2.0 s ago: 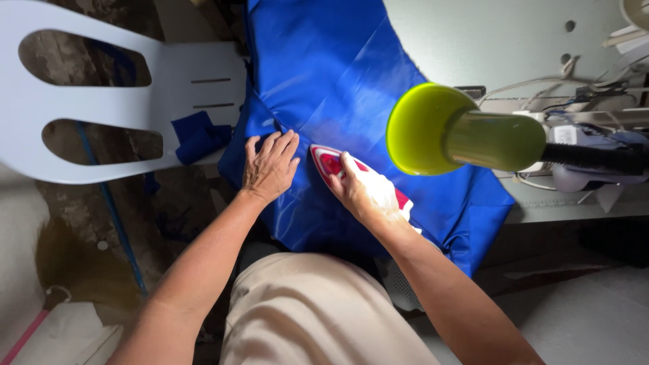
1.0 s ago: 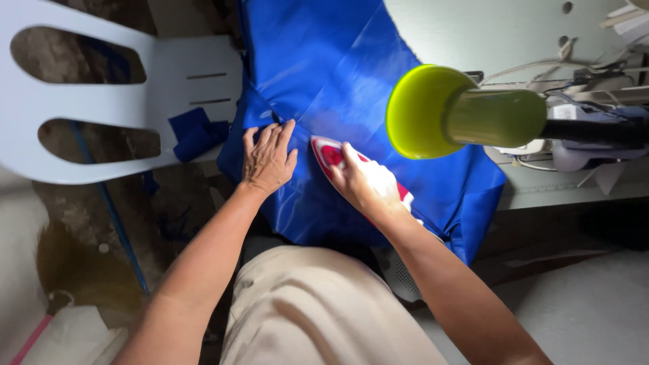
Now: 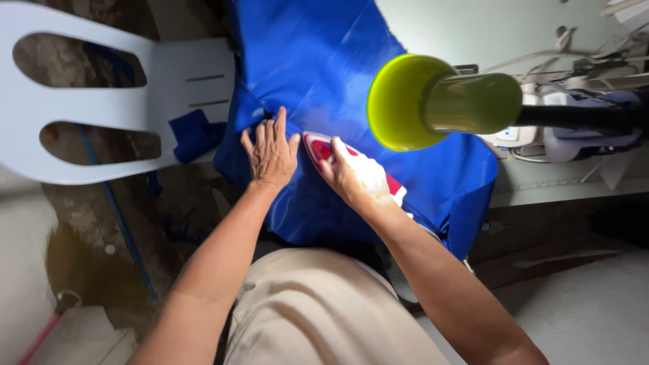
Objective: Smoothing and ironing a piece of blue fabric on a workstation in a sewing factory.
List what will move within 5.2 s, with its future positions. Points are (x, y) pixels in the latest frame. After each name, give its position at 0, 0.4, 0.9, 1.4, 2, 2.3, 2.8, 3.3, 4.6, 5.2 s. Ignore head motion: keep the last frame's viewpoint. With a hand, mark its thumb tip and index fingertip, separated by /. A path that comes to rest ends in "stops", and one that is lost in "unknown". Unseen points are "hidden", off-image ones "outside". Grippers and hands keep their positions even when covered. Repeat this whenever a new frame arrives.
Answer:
red and white iron: (352, 170) (395, 202) (341, 155) (396, 198) (401, 198) (347, 155) (338, 153) (375, 171) (622, 179) (594, 179)
left hand: (297, 133)/(282, 106) (314, 142)/(282, 103) (281, 131)/(275, 101) (347, 141)/(342, 112) (318, 135)/(308, 113) (278, 115)/(242, 102) (274, 115)/(243, 102) (273, 114)/(241, 98) (220, 131)/(185, 114) (251, 8)/outside
right hand: (324, 161)/(335, 138) (371, 195)/(380, 172) (316, 155)/(328, 132) (360, 184)/(371, 163) (366, 192)/(375, 169) (316, 153)/(328, 130) (311, 151)/(324, 128) (357, 145)/(370, 145) (601, 175)/(632, 205) (501, 190)/(524, 199)

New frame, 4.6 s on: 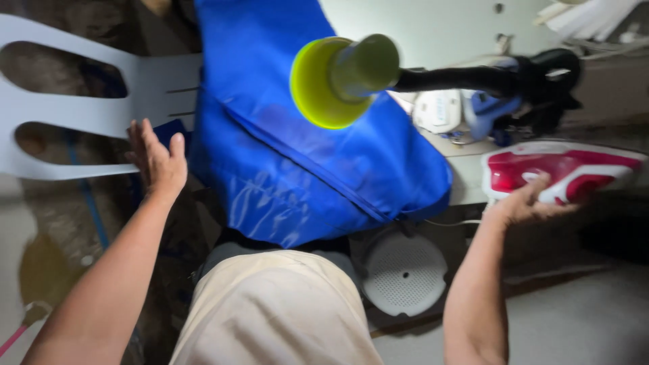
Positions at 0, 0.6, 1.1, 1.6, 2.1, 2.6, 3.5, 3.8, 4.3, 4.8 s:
red and white iron: (558, 174) (516, 170) stops
blue satin fabric garment: (299, 137) (301, 130) (299, 131) (340, 163) (305, 134) (307, 129) (310, 128) (313, 129) (309, 126) (308, 125)
left hand: (177, 136)/(143, 119) (212, 27)/(193, 15) (186, 17)/(183, 19) (306, 42)/(301, 28) (224, 56)/(199, 34) (223, 23)/(214, 11) (286, 175)/(295, 144) (273, 163)/(279, 131) stops
right hand: (549, 177)/(581, 205) (454, 192)/(478, 202) (445, 216)/(455, 217) (528, 292)/(547, 310) (387, 223)/(408, 217) (289, 202)/(322, 186) (275, 191)/(306, 170) (276, 191)/(306, 171) (290, 127)/(308, 99) (253, 158)/(283, 129)

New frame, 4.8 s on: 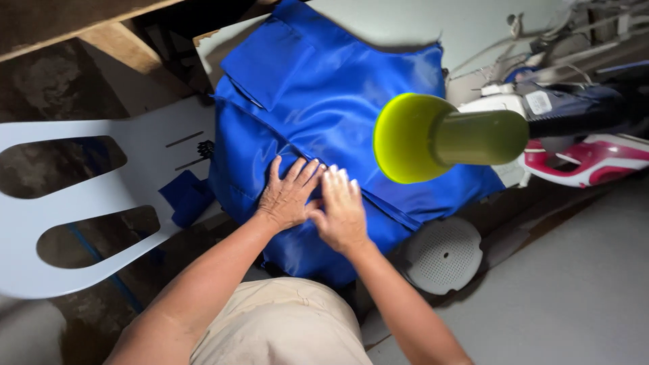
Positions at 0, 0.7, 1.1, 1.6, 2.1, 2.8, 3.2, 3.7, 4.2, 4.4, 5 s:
blue satin fabric garment: (335, 147) (335, 148) (334, 143) (333, 140) (338, 142) (327, 138) (319, 145) (337, 145) (332, 144) stops
white spray bottle with black nozzle: hidden hidden hidden hidden outside (232, 161) (329, 246) (331, 234) (351, 256) (360, 261) (368, 269)
left hand: (323, 200)/(323, 167) (322, 202)/(328, 172) (321, 203)/(327, 172) (322, 202)/(327, 171) (279, 174)/(289, 163) (318, 198)/(325, 172) (315, 207)/(319, 176) (312, 207)/(319, 178) (317, 206)/(314, 173) stops
right hand: (308, 205)/(329, 168) (346, 179)/(361, 187) (343, 180)/(365, 184) (374, 202)/(381, 200) (187, 81)/(198, 69) unknown

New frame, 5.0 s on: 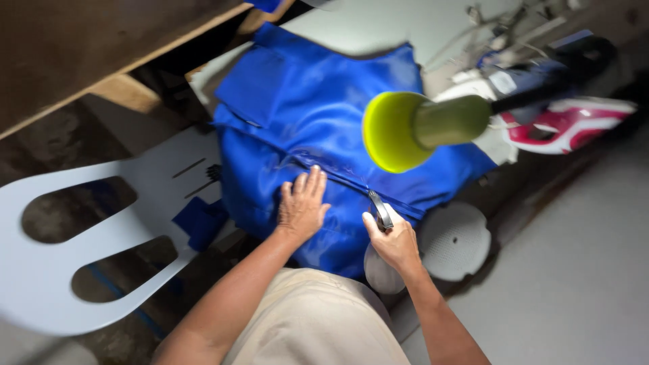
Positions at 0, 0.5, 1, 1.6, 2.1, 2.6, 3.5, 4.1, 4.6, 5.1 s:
red and white iron: (563, 126) (563, 126) (563, 126) (563, 126) (561, 120) (520, 218) (395, 203) (370, 191) (424, 221) (395, 201)
blue satin fabric garment: (330, 147) (337, 146) (318, 162) (320, 130) (325, 156) (325, 165) (331, 150) (331, 148) (334, 158) (330, 154)
white spray bottle with black nozzle: (383, 253) (306, 201) (77, 38) hidden hidden hidden hidden hidden hidden hidden
left hand: (327, 207)/(322, 174) (327, 205)/(325, 187) (331, 208)/(327, 175) (330, 200)/(336, 180) (317, 202)/(335, 178) (319, 208)/(336, 179) (325, 203)/(313, 168) (309, 173)/(303, 158) (336, 175)/(302, 161) (309, 165)/(300, 160)
right hand: (363, 213)/(368, 216) (268, 171)/(277, 162) outside (331, 163)/(338, 164) (519, 140)/(564, 144) (538, 209)/(537, 194) (372, 199)/(368, 178) (341, 182)/(341, 160) (398, 216)/(395, 193) (366, 197)/(362, 175)

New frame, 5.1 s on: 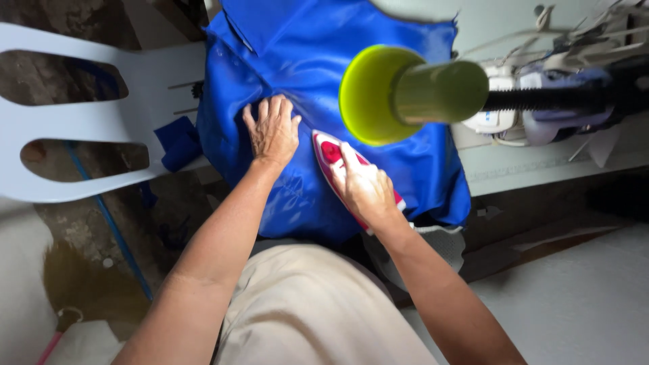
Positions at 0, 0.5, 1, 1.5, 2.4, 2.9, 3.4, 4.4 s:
red and white iron: (356, 180) (341, 169) (341, 163) (381, 204) (403, 229) (373, 198) (379, 212) (351, 176)
left hand: (299, 119)/(290, 110) (292, 106)/(287, 111) (289, 103)/(289, 113) (290, 106)/(285, 114) (348, 163)/(326, 118) (326, 209)/(325, 194) (342, 231)/(349, 216) (297, 156)/(329, 103)
right hand: (336, 170)/(343, 148) (322, 152)/(331, 133) (325, 148)/(333, 131) (365, 199)/(373, 174) (377, 214)/(385, 191) (348, 185)/(353, 164) (371, 189)/(377, 168) (334, 173)/(340, 152)

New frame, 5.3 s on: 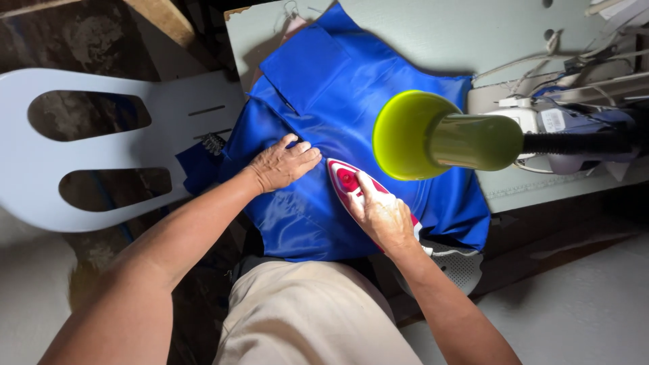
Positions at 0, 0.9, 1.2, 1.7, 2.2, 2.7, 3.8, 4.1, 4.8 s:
red and white iron: (371, 202) (364, 199) (362, 197) (356, 191) (353, 189) (354, 191) (341, 180) (339, 173) (365, 207)
left hand: (311, 163)/(315, 158) (301, 169)/(307, 150) (302, 169)/(308, 152) (296, 142)/(290, 129) (264, 91)/(258, 92) (298, 156)/(302, 141) (287, 149)/(289, 128) (286, 141)/(288, 127) (305, 144)/(289, 133)
right hand: (349, 195)/(356, 172) (342, 192)/(349, 168) (339, 189)/(347, 166) (332, 182)/(341, 158) (327, 179)/(337, 156) (330, 186)/(339, 162) (316, 165)/(327, 143) (315, 161)/(327, 141) (345, 193)/(354, 173)

